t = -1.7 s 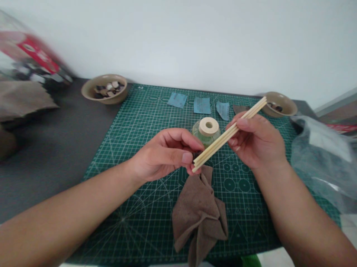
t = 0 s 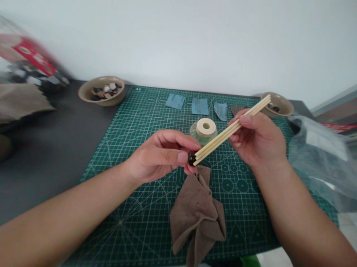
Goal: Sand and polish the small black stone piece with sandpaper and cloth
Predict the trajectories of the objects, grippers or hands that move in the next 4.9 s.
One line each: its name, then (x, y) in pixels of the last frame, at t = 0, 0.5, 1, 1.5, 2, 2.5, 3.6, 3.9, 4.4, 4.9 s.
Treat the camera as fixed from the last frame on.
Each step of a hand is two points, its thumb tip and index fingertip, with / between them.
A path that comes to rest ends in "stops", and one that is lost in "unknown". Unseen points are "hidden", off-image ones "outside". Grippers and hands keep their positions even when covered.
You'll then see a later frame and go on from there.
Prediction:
bundle of wooden reed sticks: (233, 129) (232, 130) (234, 128) (238, 127) (239, 127) (238, 127) (239, 127) (237, 128) (241, 125) (242, 123)
small black stone piece: (192, 159) (192, 161) (192, 162) (193, 163) (193, 164) (193, 166) (192, 165) (194, 166) (196, 162) (191, 149)
left hand: (188, 159)/(196, 148) (191, 161)/(197, 150) (191, 166)/(197, 153) (191, 168)/(187, 151) (192, 169)/(187, 154) (192, 170)/(188, 155) (193, 169)/(187, 154) (192, 172)/(190, 155) (195, 173)/(204, 155) (193, 159)/(193, 149)
right hand: (238, 118)/(238, 120) (238, 119)/(237, 121) (243, 116)/(242, 119) (243, 115)/(244, 118) (242, 115)/(245, 121) (241, 115)/(244, 121) (243, 113)/(244, 121) (240, 117)/(242, 122) (250, 113)/(249, 117) (248, 115)/(249, 116)

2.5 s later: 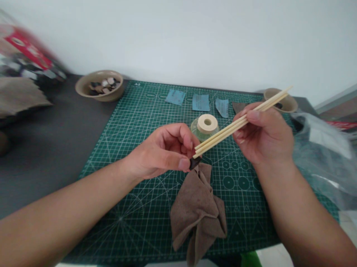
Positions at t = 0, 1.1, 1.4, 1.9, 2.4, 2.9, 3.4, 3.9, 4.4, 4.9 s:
bundle of wooden reed sticks: (241, 123) (242, 123) (240, 124) (245, 121) (245, 119) (247, 117) (249, 116) (249, 117) (250, 117) (251, 114)
small black stone piece: (195, 162) (194, 162) (195, 163) (197, 159) (192, 146) (188, 146) stops
left hand: (193, 167)/(189, 151) (194, 166)/(188, 150) (193, 169)/(191, 152) (196, 170)/(206, 152) (194, 156)/(194, 146) (191, 152)/(187, 146) (191, 151)/(191, 140) (191, 151)/(191, 141) (192, 152)/(192, 141) (191, 151)/(193, 136)
right hand: (244, 110)/(248, 116) (247, 108)/(247, 117) (244, 112)/(246, 117) (254, 109)/(253, 113) (252, 110)/(253, 111) (250, 111)/(252, 111) (248, 114)/(252, 113) (246, 113)/(250, 114) (246, 109)/(249, 114) (252, 107)/(254, 111)

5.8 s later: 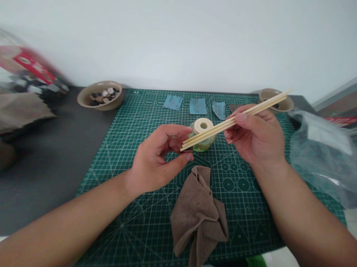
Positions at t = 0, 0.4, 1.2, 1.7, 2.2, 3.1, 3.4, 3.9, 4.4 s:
right hand: (236, 115)/(237, 117) (235, 116)/(237, 117) (230, 119)/(231, 118) (232, 115)/(235, 118) (230, 116)/(232, 117) (228, 116)/(231, 119) (231, 115)/(234, 118) (230, 115)/(233, 118) (233, 114)/(235, 117)

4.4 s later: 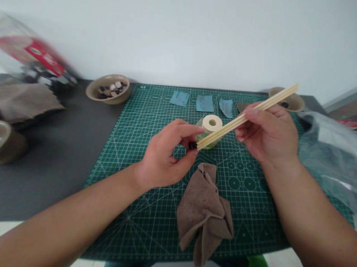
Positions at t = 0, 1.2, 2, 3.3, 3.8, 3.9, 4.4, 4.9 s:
bundle of wooden reed sticks: (247, 117) (243, 119) (242, 120) (248, 116) (237, 122) (239, 122) (246, 119) (244, 121)
small black stone piece: (192, 145) (193, 148) (192, 149) (195, 148) (195, 149) (195, 149) (195, 149) (198, 152)
left hand: (192, 152)/(207, 133) (193, 152)/(209, 136) (195, 152)/(210, 137) (196, 155)/(208, 132) stops
right hand: (245, 110)/(247, 114) (240, 110)/(243, 115) (240, 110)/(242, 116) (247, 105)/(250, 113) (235, 116)/(237, 121) (238, 115)/(239, 119) stops

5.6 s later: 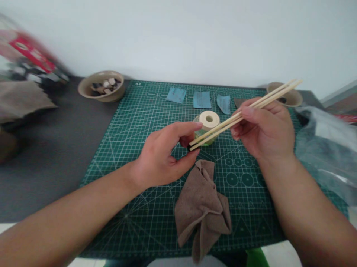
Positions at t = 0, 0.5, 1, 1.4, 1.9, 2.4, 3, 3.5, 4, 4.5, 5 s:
bundle of wooden reed sticks: (244, 115) (243, 115) (244, 113) (244, 117) (244, 116) (246, 115) (244, 115) (239, 119) (248, 114) (242, 122) (243, 119)
left hand: (193, 149)/(204, 128) (192, 148)/(202, 126) (192, 148)/(203, 127) (192, 148)/(204, 128) (191, 148)/(203, 127) (191, 148)/(201, 126) (193, 147)/(201, 127) (191, 147)/(202, 126) (188, 148)/(204, 127) (190, 154)/(205, 141) (191, 153)/(205, 137)
right hand: (239, 108)/(240, 112) (241, 105)/(244, 112) (242, 106)/(245, 111) (239, 108)/(242, 111) (240, 112)/(242, 108) (243, 109)/(245, 108) (241, 110)/(242, 110) (234, 115)/(237, 113) (244, 108)/(248, 109) (241, 115)/(242, 114) (241, 111)/(244, 110)

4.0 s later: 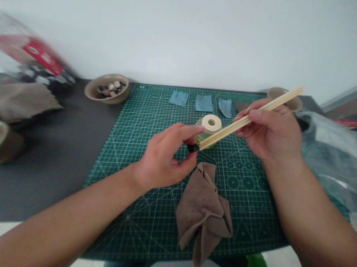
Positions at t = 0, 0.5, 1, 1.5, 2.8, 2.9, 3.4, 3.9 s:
bundle of wooden reed sticks: (250, 119) (244, 127) (245, 124) (248, 122) (250, 122) (249, 122) (251, 119) (278, 104)
small black stone piece: (193, 148) (193, 156) (192, 153) (194, 153) (194, 152) (194, 152) (196, 150) (197, 148)
left hand: (191, 150)/(207, 131) (193, 156)/(208, 144) (193, 155)/(208, 140) (195, 155)/(209, 137) (193, 155)/(209, 133) (193, 156)/(208, 132) (197, 161)/(206, 128) (198, 160)/(207, 127)
right hand: (246, 114)/(250, 114) (243, 120)/(244, 119) (243, 116)/(246, 115) (247, 114)/(249, 114) (248, 115)/(250, 114) (247, 115)/(249, 115) (253, 110)/(253, 112) (278, 94)/(273, 101)

